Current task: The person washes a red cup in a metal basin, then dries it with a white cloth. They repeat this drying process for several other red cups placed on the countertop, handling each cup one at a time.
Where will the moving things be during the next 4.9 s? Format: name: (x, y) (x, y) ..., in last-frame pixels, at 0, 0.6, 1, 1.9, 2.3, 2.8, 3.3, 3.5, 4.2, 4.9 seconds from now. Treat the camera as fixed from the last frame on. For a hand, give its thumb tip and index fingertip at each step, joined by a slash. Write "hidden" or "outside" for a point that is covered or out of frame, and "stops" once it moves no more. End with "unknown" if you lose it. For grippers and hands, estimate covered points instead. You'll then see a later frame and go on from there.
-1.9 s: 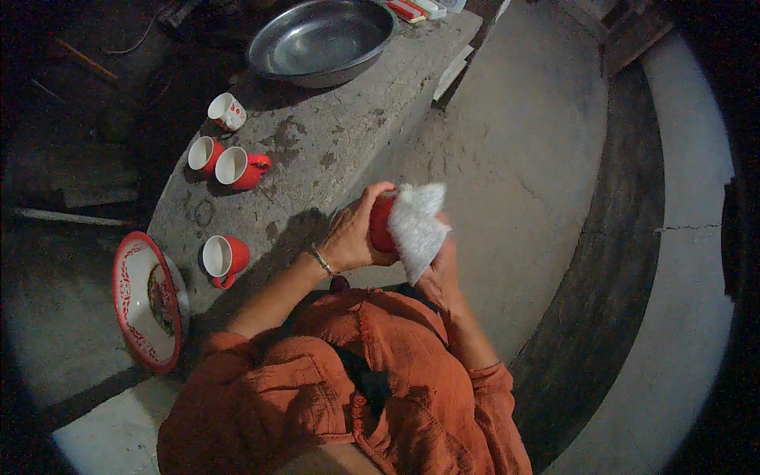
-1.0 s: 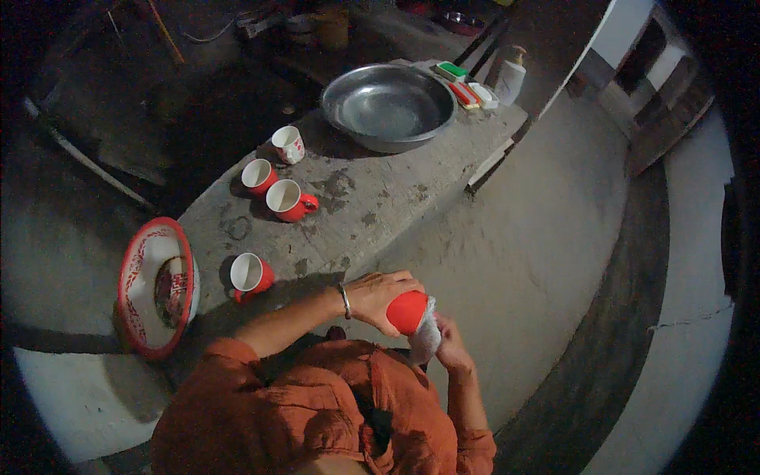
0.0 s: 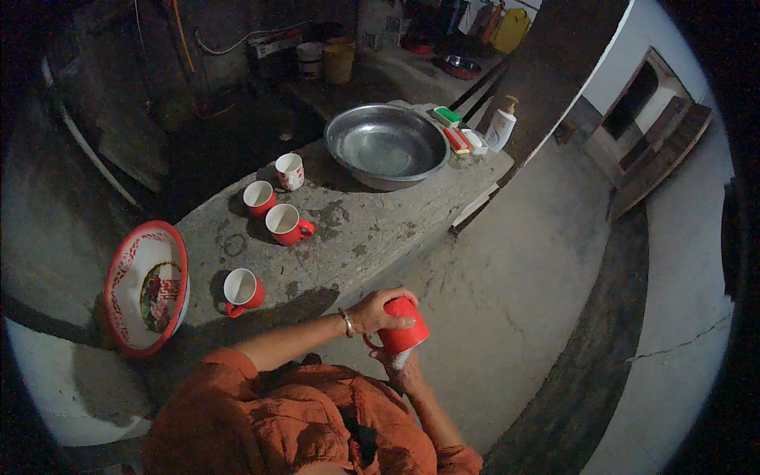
red mug with white interior: (401, 325) (408, 323) (413, 314) (405, 321) (410, 318) (403, 322) (400, 319) (401, 323) (405, 312) (393, 319)
white cloth: (401, 357) (404, 358) (395, 357) (417, 349) (405, 352) (403, 354) (405, 351) (408, 353) (400, 352) (395, 352)
left hand: (409, 326)/(413, 306) (412, 325)/(421, 298) (412, 320)/(423, 284) (405, 306)/(415, 291) (415, 309)/(417, 292) (411, 311)/(414, 298) (403, 298)/(412, 297) (401, 298)/(410, 297) (401, 324)/(414, 283) (396, 288)/(406, 295)
right hand: (377, 347)/(381, 325) (380, 343)/(391, 322) (417, 331)/(408, 317) (391, 343)/(396, 326) (380, 341)/(392, 324) (373, 350)/(385, 331) (376, 351)/(386, 328) (383, 345)/(392, 327) (413, 326)/(403, 316) (373, 349)/(376, 328)

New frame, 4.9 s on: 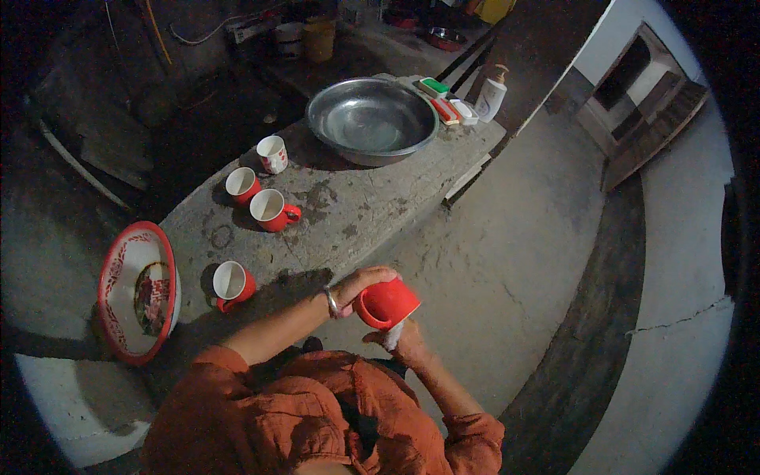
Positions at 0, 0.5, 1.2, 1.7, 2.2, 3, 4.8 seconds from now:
red mug with white interior: (388, 303) (395, 295) (390, 307) (380, 308) (389, 301) (382, 269) (363, 292)
white cloth: (393, 336) (400, 328) (398, 335) (385, 338) (400, 340) (396, 285) (392, 289)
left hand: (390, 271)/(401, 277) (393, 273)/(393, 265) (394, 290)/(396, 278) (380, 278)/(389, 292) (384, 293)/(395, 269) (377, 267)/(375, 265) (368, 295)/(358, 267)
right hand: (370, 335)/(372, 313) (374, 327)/(379, 308) (373, 331)/(379, 314) (366, 342)/(372, 311) (393, 324)/(385, 305) (374, 308)/(385, 289) (397, 282)/(397, 276)

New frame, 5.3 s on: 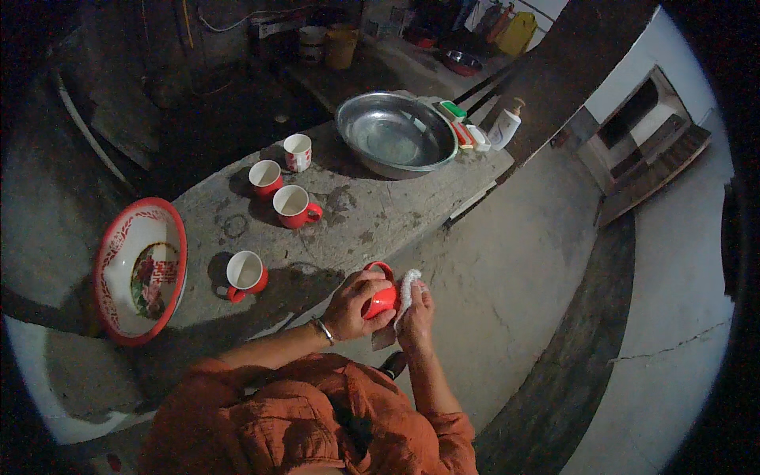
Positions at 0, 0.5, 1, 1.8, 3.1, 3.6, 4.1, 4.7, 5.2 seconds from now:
red mug with white interior: (380, 296) (383, 299) (377, 309) (383, 299) (391, 301) (368, 298) (381, 304) (396, 299) (384, 293)
white cloth: (406, 294) (408, 295) (405, 311) (408, 298) (416, 306) (442, 310) (420, 303) (380, 348) (415, 307)
left hand: (390, 309)/(387, 283) (393, 313)/(392, 286) (367, 276)/(386, 287) (390, 307)/(380, 274) (391, 302)/(385, 277) (342, 265)/(374, 274) (374, 285)/(380, 280) (391, 323)/(397, 260) (373, 297)/(374, 275)
right hand: (414, 283)/(408, 281) (418, 287)/(414, 282) (405, 318)/(412, 306) (416, 291)/(412, 288) (431, 293)/(419, 290) (472, 316)/(463, 300) (367, 340)/(383, 315) (405, 320)/(394, 305) (364, 323)/(371, 300)

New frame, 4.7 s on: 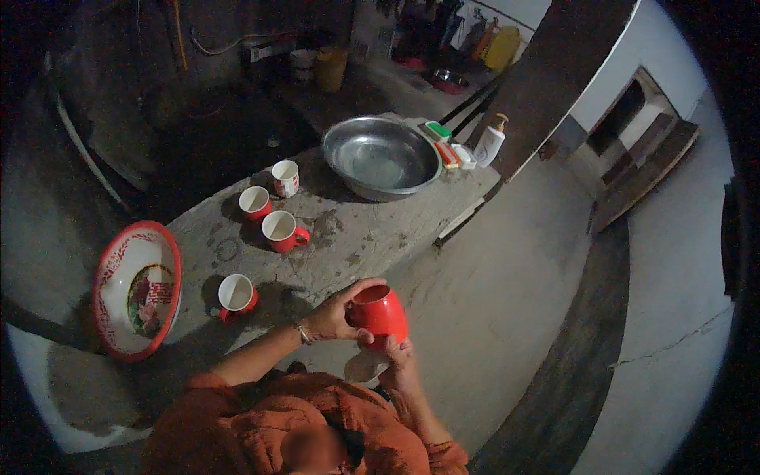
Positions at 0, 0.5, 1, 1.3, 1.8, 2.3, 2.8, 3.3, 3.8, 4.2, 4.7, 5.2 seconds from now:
red mug with white interior: (380, 317) (370, 312) (316, 329) (317, 334) (329, 353) (320, 353) (314, 358) (318, 355) (319, 352) (320, 336) (313, 346) (312, 346)
white cloth: (367, 365) (401, 325) (335, 351) (326, 377) (343, 382) (335, 378) hidden hidden hidden (323, 379) (318, 391) (318, 386)
left hand: (375, 341)/(380, 280) (358, 317)/(360, 295) (317, 334)/(321, 296) (316, 344)/(313, 294) (325, 350)/(325, 319) (306, 349)/(314, 313) (305, 347)/(312, 317) (319, 347)/(316, 317) (307, 329)/(318, 314) (314, 338)/(311, 300) (309, 351)/(309, 308) (301, 329)/(312, 311)
right hand: (390, 337)/(380, 324) (352, 341)/(358, 319) (297, 358)/(308, 327) (313, 358)/(318, 331) (322, 378)/(326, 347) (309, 373)/(309, 351) (298, 373)/(303, 349) (297, 382)/(303, 349) (306, 379)/(302, 351) (307, 365)/(316, 334) (310, 366)/(313, 339) (306, 370)/(311, 340)

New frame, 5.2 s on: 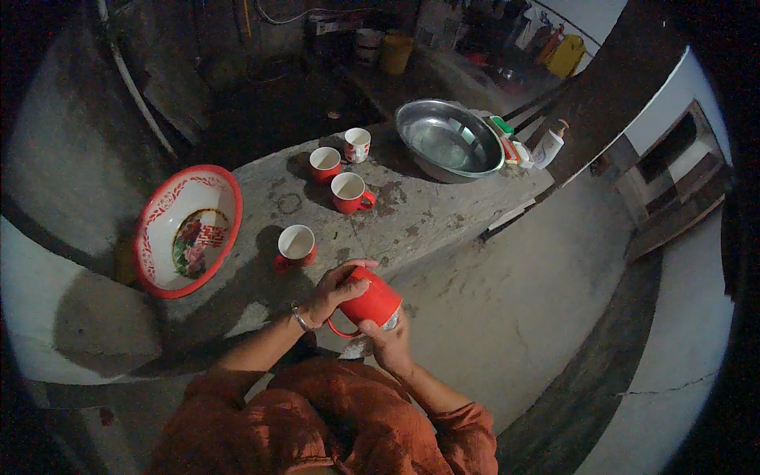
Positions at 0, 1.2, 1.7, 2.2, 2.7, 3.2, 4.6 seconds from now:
white cloth: (367, 341) (373, 324) (392, 321) (401, 310) (391, 309) (400, 289) (414, 292)
left hand: (364, 282)/(373, 268) (356, 284)/(360, 273) (363, 339)/(376, 289) (363, 327)/(368, 288) (350, 287)/(362, 272) (377, 312)/(363, 272) (363, 323)/(361, 282)
right hand: (360, 323)/(368, 296) (342, 329)/(352, 300) (364, 331)/(368, 309) (387, 332)/(393, 318) (381, 327)/(382, 315) (400, 300)/(399, 290) (426, 294)/(427, 287)

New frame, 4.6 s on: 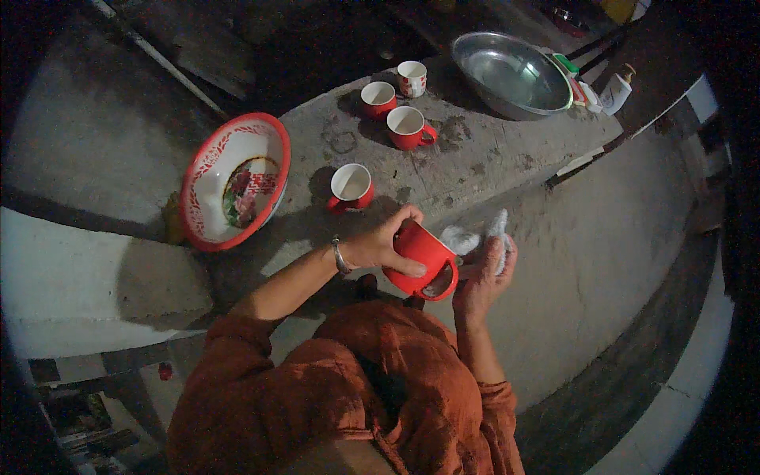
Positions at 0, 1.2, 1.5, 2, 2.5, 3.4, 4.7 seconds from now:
red mug with white interior: (422, 259) (297, 248) (296, 229) (303, 222) stops
white cloth: (480, 240) (452, 287) (446, 283) (447, 285) (445, 284) (495, 296) (495, 228)
red mug with white interior: (410, 128) (410, 128) (410, 128) (410, 128) (410, 128) (476, 180) (470, 267)
left hand: (421, 273)/(421, 226) (306, 270)/(291, 263) (307, 248)/(293, 244) (315, 242)/(299, 232) (392, 191)/(386, 170) (461, 176)/(467, 170) (463, 266)/(476, 261)
right hand: (493, 242)/(493, 235) (475, 268)/(462, 267) (468, 262)/(457, 262) (470, 265)/(456, 263) (474, 266)/(451, 263) (527, 298)/(514, 283) (494, 267)/(481, 250)

